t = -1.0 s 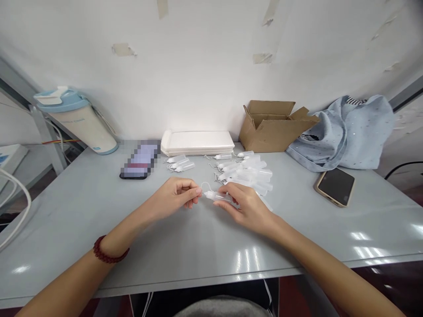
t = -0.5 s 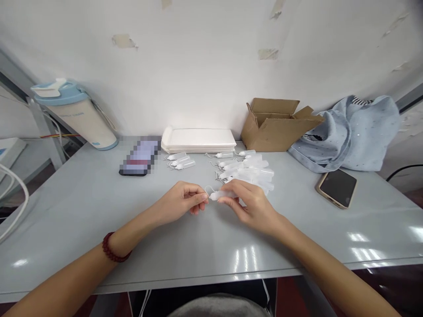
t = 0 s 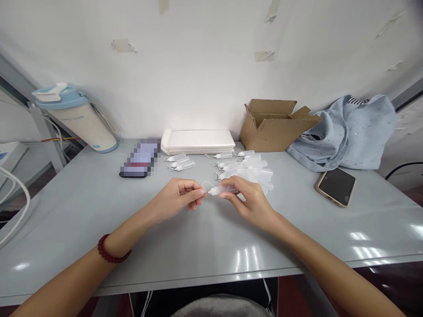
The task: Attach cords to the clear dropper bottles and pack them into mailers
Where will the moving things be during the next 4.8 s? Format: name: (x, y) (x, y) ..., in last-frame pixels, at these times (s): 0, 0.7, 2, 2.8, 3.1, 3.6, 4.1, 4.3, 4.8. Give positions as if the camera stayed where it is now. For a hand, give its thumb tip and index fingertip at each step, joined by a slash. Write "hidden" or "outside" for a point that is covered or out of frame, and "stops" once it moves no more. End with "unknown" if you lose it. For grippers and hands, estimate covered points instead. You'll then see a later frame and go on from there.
clear dropper bottle with cord: (222, 189) (219, 191) (190, 173) (195, 177) (191, 173) (188, 170) stops
clear dropper bottle with cord: hidden hidden (228, 174) (226, 173) (225, 174) (222, 176) (220, 178) stops
left hand: (207, 191)/(201, 204) (204, 187)/(202, 201) (180, 172)/(167, 184) (194, 185)/(192, 179) (185, 179)/(183, 180) (203, 187)/(205, 184) (204, 184)/(206, 192) stops
right hand: (223, 193)/(221, 189) (220, 193)/(218, 190) (234, 178)/(224, 173) (234, 173)/(229, 171) (234, 172)/(230, 171) (233, 175)/(229, 172) (232, 178)/(228, 174) (231, 178)/(227, 175) (231, 180)/(226, 178)

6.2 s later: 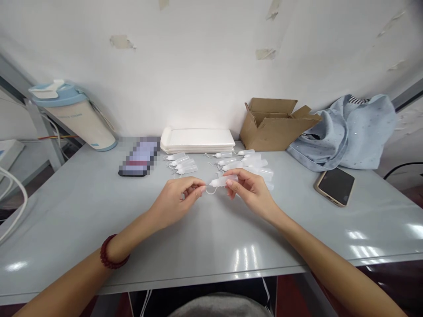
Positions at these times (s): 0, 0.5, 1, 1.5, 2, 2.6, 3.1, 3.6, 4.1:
clear dropper bottle with cord: (223, 181) (222, 187) (221, 188) (222, 187) (220, 189) (194, 175) stops
clear dropper bottle with cord: hidden hidden hidden hidden hidden (234, 188) (233, 189) (227, 191) (224, 198)
left hand: (204, 188)/(206, 192) (205, 193)/(205, 201) (204, 194)/(205, 202) (200, 182)/(201, 194) (203, 192)/(202, 203) (184, 177)/(175, 186) (179, 169)/(168, 180) (196, 181)/(189, 190) (203, 184)/(204, 190)
right hand: (227, 181)/(223, 178) (224, 188)/(221, 187) (224, 189)/(219, 187) (223, 189)/(219, 185) (221, 191)/(216, 189) (234, 175)/(236, 177) (229, 191)/(234, 188) (223, 193)/(226, 194) (220, 199)/(220, 202)

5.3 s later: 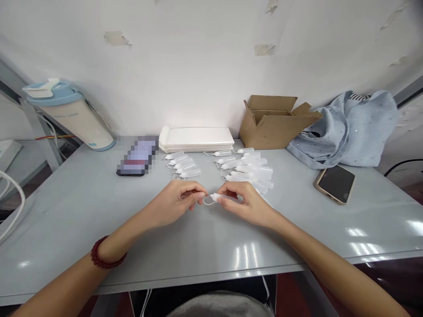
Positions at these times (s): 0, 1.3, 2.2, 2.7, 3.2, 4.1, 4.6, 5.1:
clear dropper bottle with cord: (223, 199) (222, 197) (223, 196) (223, 200) (200, 178) (195, 178) stops
clear dropper bottle with cord: hidden hidden hidden hidden (236, 178) (231, 177) (226, 185) (228, 184)
left hand: (205, 194)/(208, 202) (207, 195)/(206, 203) (209, 191)/(204, 203) (210, 198)/(205, 209) (192, 181)/(185, 190) (188, 178)/(186, 184) (209, 193)/(206, 202) (207, 187)/(205, 201)
right hand: (218, 199)/(220, 204) (217, 198)/(220, 202) (218, 195)/(221, 201) (217, 201)/(221, 204) (229, 180)/(230, 175) (230, 180)/(228, 178) (228, 178)/(226, 187) (230, 177)/(226, 186)

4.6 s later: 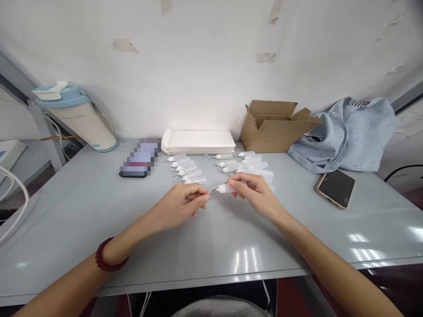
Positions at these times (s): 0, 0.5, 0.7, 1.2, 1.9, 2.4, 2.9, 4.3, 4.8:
clear dropper bottle with cord: (228, 188) (230, 187) (228, 189) (228, 189) (227, 194) (226, 196) (227, 189) hidden (192, 168)
right hand: (229, 181)/(228, 189) (232, 180)/(228, 189) (231, 182)/(226, 190) (229, 183)/(226, 190) (226, 189)/(224, 196) (224, 190)/(221, 196) (226, 183)/(224, 191) (240, 176)/(228, 169) (235, 175)/(228, 171)

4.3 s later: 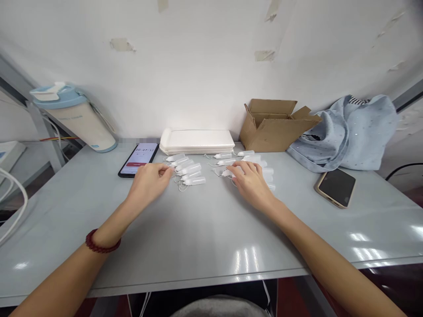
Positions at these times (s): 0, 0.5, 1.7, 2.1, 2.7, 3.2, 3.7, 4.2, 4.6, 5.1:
clear dropper bottle with cord: (231, 173) (229, 172) (222, 181) (221, 182) (221, 191) (220, 195) (220, 194) (220, 195) (226, 185) (221, 192)
right hand: (239, 176)/(227, 169) (234, 175)/(227, 170) (228, 182)/(224, 178) (226, 184)/(222, 179) (224, 194)/(217, 190) (224, 199)/(216, 196) (223, 197)/(217, 194) (225, 196)/(216, 195) (225, 190)/(222, 185) (223, 195)/(217, 192)

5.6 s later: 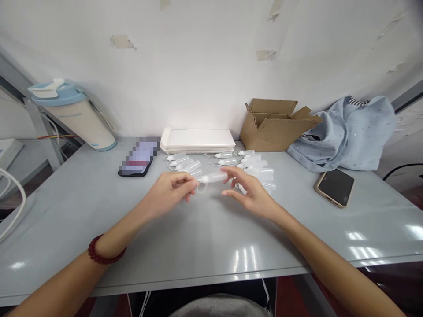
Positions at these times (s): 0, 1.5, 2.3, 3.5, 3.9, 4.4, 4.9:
left hand: (197, 182)/(195, 192) (199, 182)/(201, 182) (203, 186)/(205, 187) (207, 192)/(208, 198) (210, 193)/(209, 198) (209, 193)/(209, 200) (211, 192)/(210, 202)
right hand: (225, 190)/(221, 172) (231, 193)/(236, 197) (225, 191)/(224, 196) (227, 183)/(239, 201) (225, 185)/(238, 203) stops

